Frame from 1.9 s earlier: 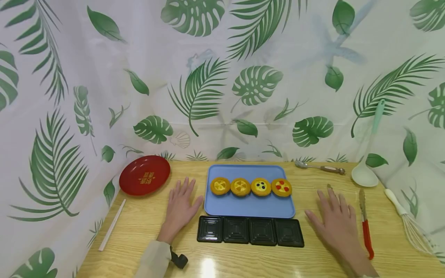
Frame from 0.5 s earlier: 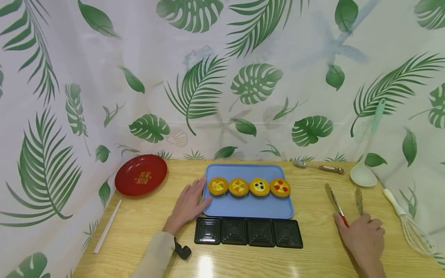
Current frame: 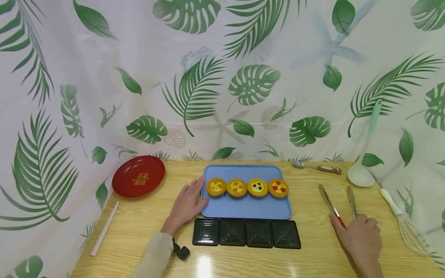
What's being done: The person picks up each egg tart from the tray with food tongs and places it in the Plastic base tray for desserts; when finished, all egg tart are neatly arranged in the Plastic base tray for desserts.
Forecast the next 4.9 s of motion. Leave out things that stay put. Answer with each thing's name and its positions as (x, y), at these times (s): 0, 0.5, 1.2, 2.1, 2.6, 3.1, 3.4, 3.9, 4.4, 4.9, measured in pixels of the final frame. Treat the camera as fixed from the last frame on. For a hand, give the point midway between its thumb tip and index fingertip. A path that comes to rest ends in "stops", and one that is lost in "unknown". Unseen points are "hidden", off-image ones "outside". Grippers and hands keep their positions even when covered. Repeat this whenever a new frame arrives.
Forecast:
metal tongs with red handles: (346, 215) (344, 212) (315, 208) (302, 203) (301, 203) (302, 203) (302, 203) (305, 199) (285, 199) (258, 213)
egg tart with red strawberries: (278, 188) (278, 188) (278, 188) (278, 188) (278, 188) (278, 188) (279, 188) (279, 182) (259, 186) (228, 203)
right hand: (341, 215) (342, 212) (315, 206) (302, 202) (300, 200) (300, 198) (301, 198) (303, 196) (287, 197) (259, 209)

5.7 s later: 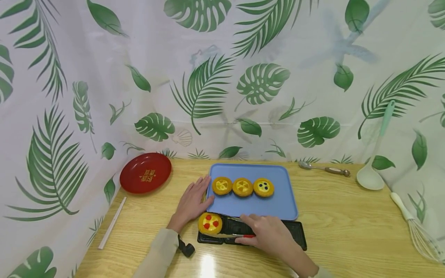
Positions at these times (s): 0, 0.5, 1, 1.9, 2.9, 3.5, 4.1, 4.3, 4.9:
metal tongs with red handles: (241, 229) (240, 231) (242, 229) (240, 230) (261, 209) (286, 198) stops
right hand: (244, 222) (242, 224) (244, 223) (242, 224) (265, 205) (287, 195) (288, 197) (288, 196) (288, 200)

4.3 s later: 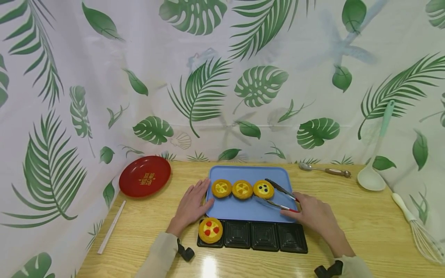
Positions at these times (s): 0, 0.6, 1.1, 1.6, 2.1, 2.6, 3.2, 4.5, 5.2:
metal tongs with red handles: (287, 202) (288, 203) (289, 202) (290, 200) (289, 199) (277, 213) (271, 237) (270, 232) (278, 212)
egg tart with blueberries: (264, 190) (264, 189) (265, 188) (265, 186) (262, 184) (247, 203) (239, 228) stops
right hand: (288, 198) (288, 202) (288, 200) (289, 198) (289, 198) (278, 210) (272, 230) (271, 225) (278, 207)

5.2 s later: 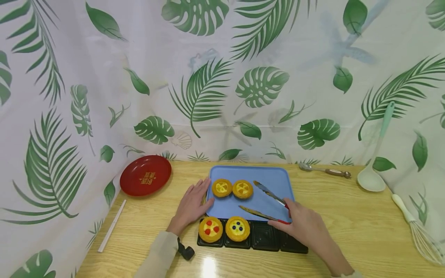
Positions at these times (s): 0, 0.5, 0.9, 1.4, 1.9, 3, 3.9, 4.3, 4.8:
metal tongs with red handles: (278, 212) (274, 207) (270, 207) (269, 206) (270, 206) (286, 223) (295, 253) (295, 252) (294, 250)
egg tart with orange fruit pieces: (243, 189) (243, 189) (243, 189) (243, 189) (243, 188) (258, 201) (266, 230) stops
right hand: (278, 207) (276, 207) (271, 206) (269, 204) (269, 201) (285, 217) (298, 254) (297, 253) (294, 249)

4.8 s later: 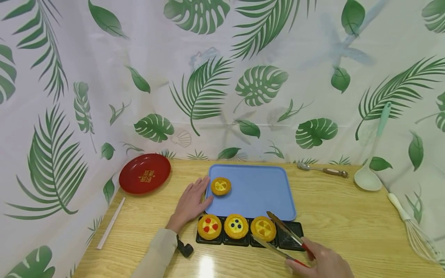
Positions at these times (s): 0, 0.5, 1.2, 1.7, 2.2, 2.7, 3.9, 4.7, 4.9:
metal tongs with red handles: (294, 249) (295, 234) (277, 210) (260, 200) (247, 196) (246, 196) (278, 209) (316, 248) (321, 254)
egg tart with yellow fruit pieces: (221, 186) (221, 186) (221, 186) (221, 186) (221, 186) (221, 186) (249, 190) (288, 219) (291, 225)
right hand: (294, 248) (295, 235) (278, 210) (262, 201) (251, 194) (249, 195) (277, 206) (315, 248) (318, 253)

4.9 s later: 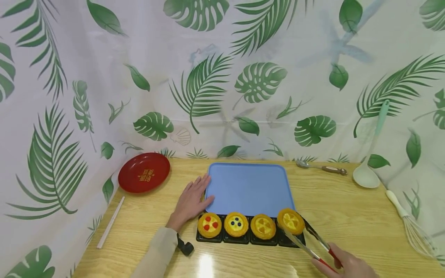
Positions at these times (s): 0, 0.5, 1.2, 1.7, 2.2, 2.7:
metal tongs with red handles: (321, 250) (321, 252) (321, 254) (333, 223) (341, 211) hidden

